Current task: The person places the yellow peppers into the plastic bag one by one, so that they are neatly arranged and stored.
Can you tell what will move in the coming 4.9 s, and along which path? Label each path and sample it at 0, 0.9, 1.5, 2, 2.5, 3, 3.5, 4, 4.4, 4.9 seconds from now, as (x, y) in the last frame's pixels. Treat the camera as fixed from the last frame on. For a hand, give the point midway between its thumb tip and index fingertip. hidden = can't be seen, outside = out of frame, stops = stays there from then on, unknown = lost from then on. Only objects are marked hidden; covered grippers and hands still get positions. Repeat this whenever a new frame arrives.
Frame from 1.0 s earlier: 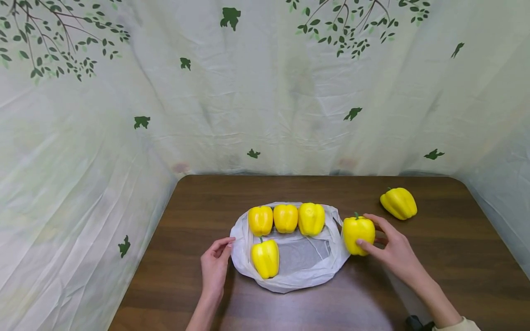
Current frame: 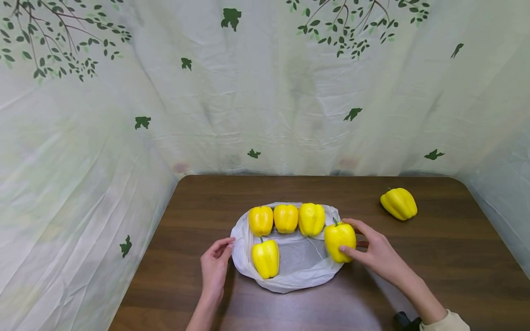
yellow bell pepper: (340, 242) (322, 248) (312, 250) (305, 252) (299, 254) (295, 256) (292, 255) stops
right hand: (329, 234) (311, 240) (301, 243) (295, 244) (288, 247) (284, 248) (282, 247) (280, 243) (281, 243) (289, 243)

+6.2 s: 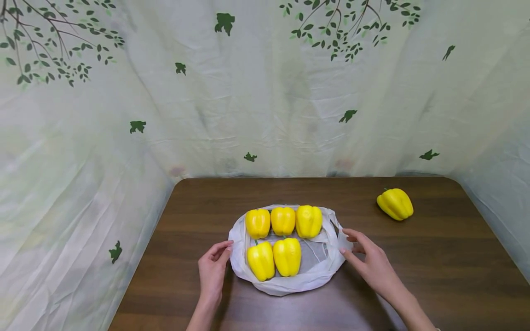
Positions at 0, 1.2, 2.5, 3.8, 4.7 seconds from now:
right hand: (330, 241) (370, 223) (388, 201) (384, 197) (383, 205)

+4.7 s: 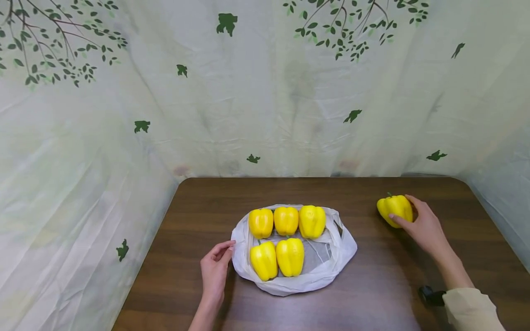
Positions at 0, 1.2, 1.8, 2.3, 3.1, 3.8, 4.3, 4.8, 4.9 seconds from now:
yellow bell pepper: (395, 211) (389, 218) (383, 222) (378, 226) (366, 235) (356, 239) (346, 242) (339, 241) (337, 242)
right hand: (388, 205) (385, 216) (378, 220) (374, 223) (360, 230) (350, 233) (341, 237) (333, 237) (331, 239)

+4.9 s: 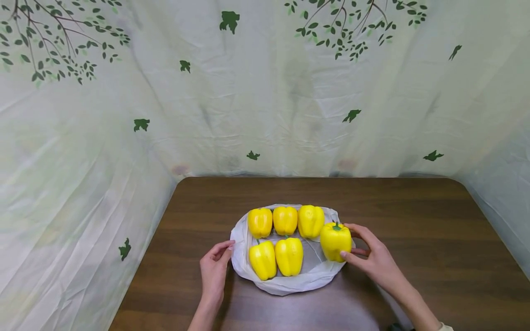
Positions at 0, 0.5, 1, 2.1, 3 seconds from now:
yellow bell pepper: (335, 242) (326, 247) (319, 252) stops
right hand: (329, 238) (321, 244) (313, 249) (310, 248) (308, 246)

